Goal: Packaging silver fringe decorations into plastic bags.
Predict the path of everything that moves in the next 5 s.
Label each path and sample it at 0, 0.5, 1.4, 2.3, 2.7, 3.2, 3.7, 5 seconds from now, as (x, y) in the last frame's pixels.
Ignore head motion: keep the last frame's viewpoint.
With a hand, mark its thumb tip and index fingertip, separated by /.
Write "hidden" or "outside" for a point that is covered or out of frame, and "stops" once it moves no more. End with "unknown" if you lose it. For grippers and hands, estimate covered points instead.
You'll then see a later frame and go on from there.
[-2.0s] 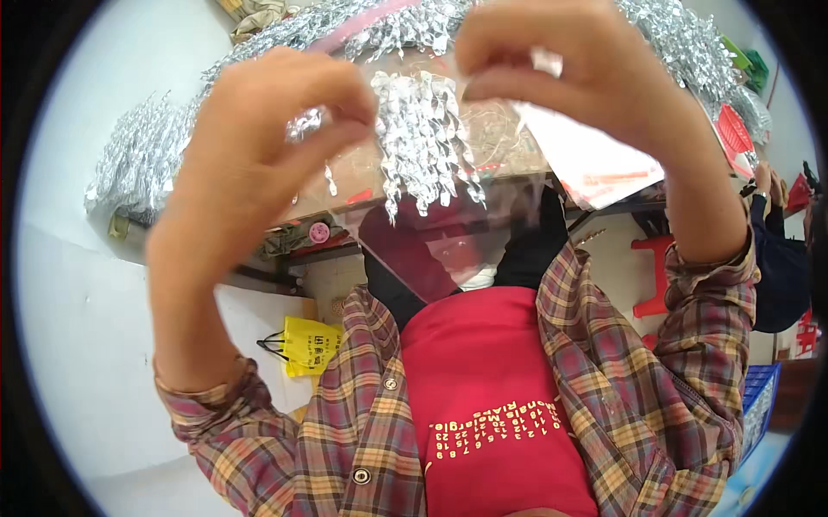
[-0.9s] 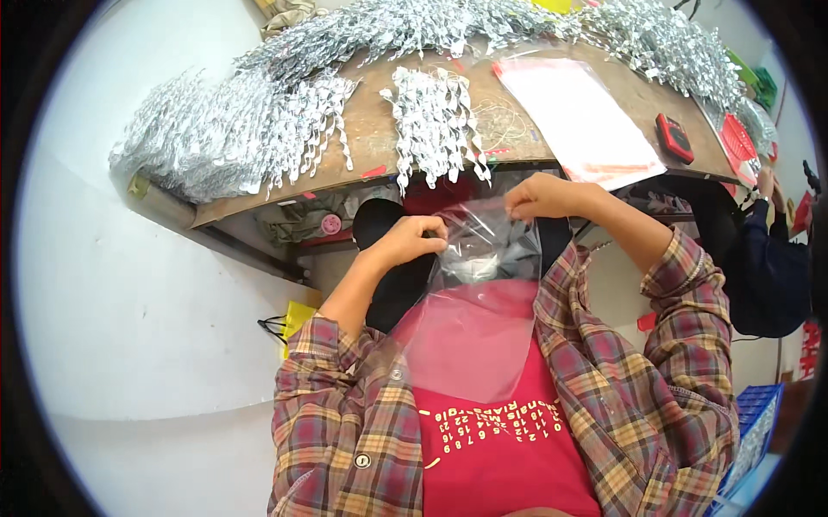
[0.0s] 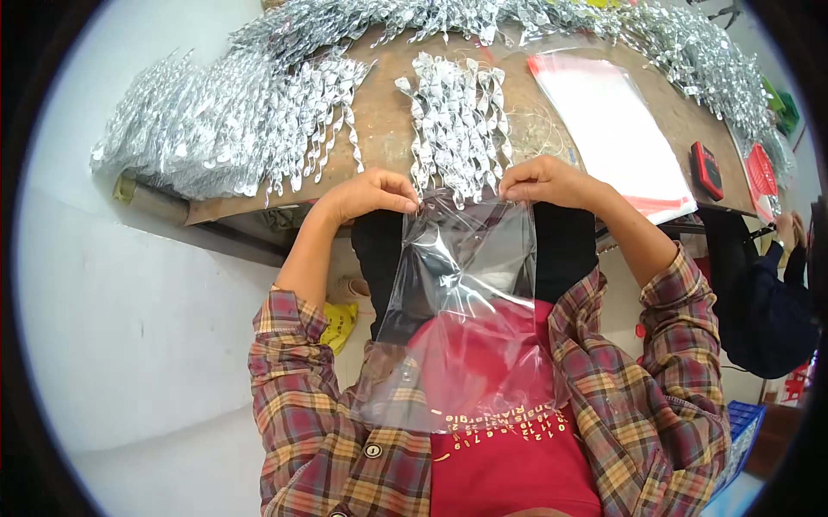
clear plastic bag: (466, 310) (477, 310) (477, 315) (463, 266) (467, 255) (474, 250) (467, 258) (446, 224)
left hand: (414, 209)/(415, 207) (419, 211)/(420, 213) (416, 193)/(415, 199) (418, 149)/(412, 157) (416, 155)/(408, 162) (412, 165)/(407, 175) (412, 176)/(404, 180) (420, 163)/(413, 166)
right hand: (510, 195)/(507, 198) (517, 188)/(511, 192) (511, 176)/(511, 183) (505, 138)/(502, 144) (468, 111)/(461, 108) (451, 166)/(443, 150) (515, 184)/(508, 179) (519, 154)/(518, 159)

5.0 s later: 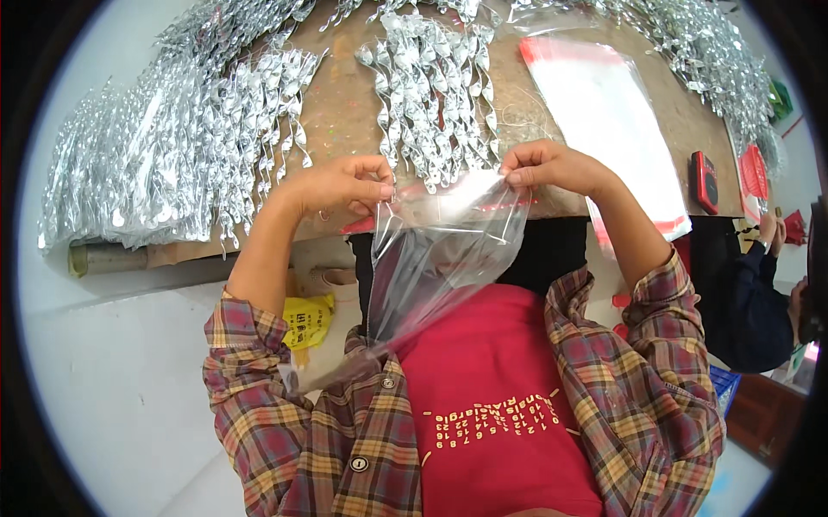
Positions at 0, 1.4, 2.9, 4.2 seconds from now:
clear plastic bag: (427, 265) (421, 185) (428, 162) (412, 253)
bundle of silver spiral decorations: (433, 101) (433, 101) (425, 98) (418, 178)
left hand: (391, 192)/(382, 193) (375, 122)/(369, 125) (380, 98)/(379, 98) (361, 136)/(362, 134)
right hand: (510, 178)/(507, 181) (485, 109)/(480, 112) (411, 41)/(411, 28) (409, 51)/(413, 49)

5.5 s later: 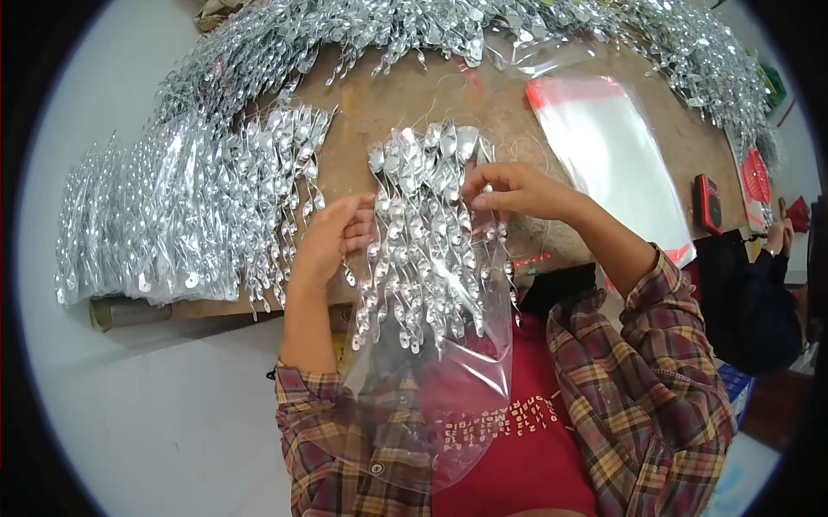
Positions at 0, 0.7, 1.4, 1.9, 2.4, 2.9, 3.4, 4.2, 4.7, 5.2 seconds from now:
clear plastic bag: (420, 343) (431, 314) (437, 293) (437, 315) (447, 336) (434, 295) (432, 285) (429, 292) (441, 272) (453, 249)
bundle of silver spiral decorations: (427, 233) (418, 209) (420, 187) (420, 187) (420, 187) (420, 187) (419, 187) (417, 185) (407, 162) (413, 158)
left hand: (355, 204)/(368, 199) (360, 208)/(360, 206) (361, 200)/(353, 176) (365, 305)/(348, 254) (409, 355)/(413, 343) (356, 195)/(347, 171) (371, 174)/(370, 175) (365, 179)/(365, 193) (350, 159)/(352, 160) (358, 137)/(359, 145)
right hand: (479, 206)/(469, 196) (487, 192)/(486, 191) (514, 162)/(509, 147) (530, 292)/(530, 271) (488, 277)/(456, 285) (536, 266)/(554, 272) (471, 173)/(458, 158) (473, 178)/(473, 175) (476, 142)/(474, 138) (450, 112)/(455, 114)

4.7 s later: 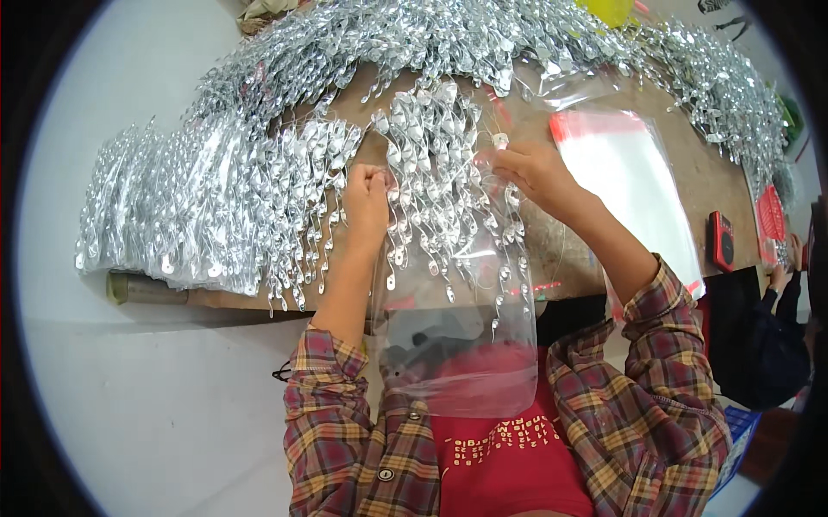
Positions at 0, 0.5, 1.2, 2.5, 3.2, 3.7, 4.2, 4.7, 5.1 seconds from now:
clear plastic bag: (455, 287) (469, 268) (466, 287) (407, 320) (388, 307) (386, 317) (392, 287) (369, 295) (365, 289)
bundle of silver spiral decorations: (433, 181) (439, 178) (437, 191) (438, 193) (407, 148) (445, 146) (430, 133) (457, 166) (429, 154)
small bunch of silver spiral decorations: hidden hidden hidden hidden (452, 227) (500, 196) (497, 164) (620, 149) (636, 222)
left hand: (380, 173)/(382, 174) (390, 153)/(390, 161) (408, 178)/(406, 169) (441, 199)/(415, 151) (376, 192)/(360, 158) (431, 205)/(432, 162) (417, 195)/(407, 148) (425, 214)/(439, 176) (402, 207)/(410, 172)
right hand: (500, 168)/(498, 164) (478, 137)/(482, 139) (467, 156)/(472, 158) (418, 171)/(416, 162) (411, 219)/(425, 165) (497, 204)/(485, 167) (512, 186)/(502, 134) (619, 167)/(629, 113) (671, 258)/(651, 207)

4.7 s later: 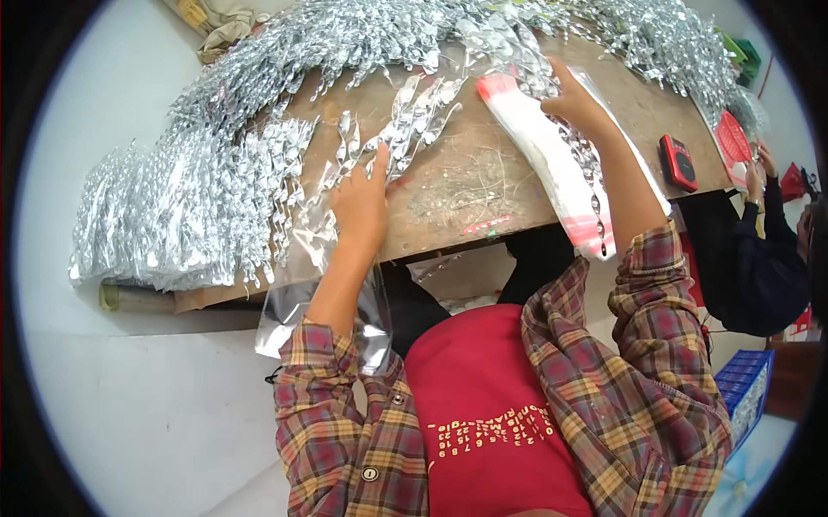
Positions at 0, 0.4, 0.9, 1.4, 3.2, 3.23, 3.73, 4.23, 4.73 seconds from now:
clear plastic bag: (330, 258) (329, 258) (309, 244) (312, 214) (323, 241) (322, 245) (324, 249) (327, 239) (333, 251)
bundle of silver spiral decorations: (395, 136) (371, 132) (386, 138) (352, 153) (388, 146) (384, 151) (361, 162) stops
small bunch of silver spiral decorations: (543, 90) (576, 153) (639, 54) (480, 13) (586, 103) (576, 98) (463, 106) (440, 138) (433, 152)
left hand: (375, 185)/(381, 148) (355, 183)/(357, 151) (370, 198)/(371, 147) (526, 75)/(444, 12) (406, 146)/(419, 121) (386, 152)/(404, 129) (361, 189)/(365, 185) (369, 191)/(373, 189) (373, 189)/(376, 185)
right hand: (545, 106)/(545, 59) (622, 180)/(586, 134) (623, 61)/(628, 33) (470, 100)/(497, 48) (652, 62)/(642, 52) (643, 59)/(632, 49) (524, 58)/(517, 57) (486, 85)/(486, 86) (474, 89)/(474, 93)

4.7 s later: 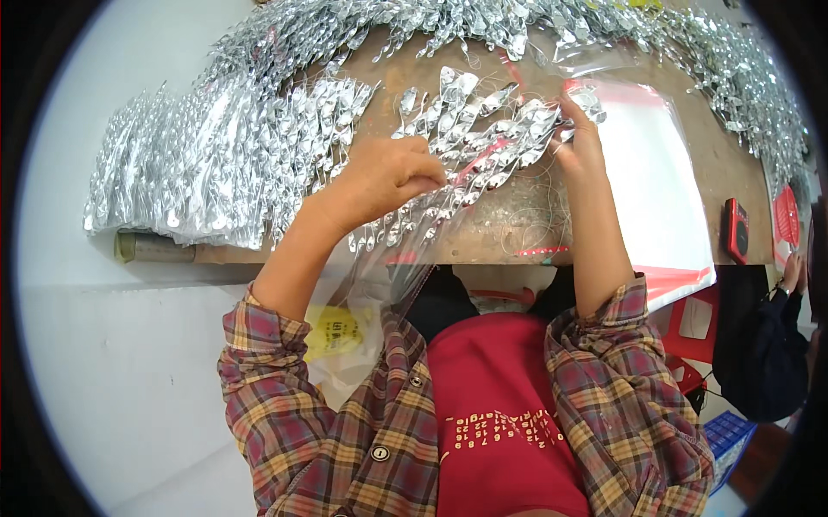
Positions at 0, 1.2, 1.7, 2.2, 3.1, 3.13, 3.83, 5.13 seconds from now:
clear plastic bag: (382, 265) (394, 262) (382, 266) (375, 272) (383, 275) (378, 280) (401, 293) (358, 106)
bundle of silver spiral decorations: (420, 153) (420, 153) (428, 196) (423, 214) (413, 219) (410, 222) (441, 219) (413, 89)
small bunch of silver spiral decorations: (505, 153) (477, 188) hidden hidden hidden hidden hidden hidden
left hand: (435, 187)/(438, 183) (396, 202)/(388, 159) (402, 212)/(381, 172) (407, 207)/(385, 172) (367, 174)/(361, 174) (364, 175)/(360, 178) (397, 175)/(390, 185) (289, 56)/(299, 55)
right hand: (562, 93)/(560, 96) (549, 91)/(547, 84) (492, 85)/(485, 84) (401, 103)/(410, 104) (499, 185)/(506, 161) (485, 202)/(490, 181) (511, 225)/(512, 229) (545, 6)/outside

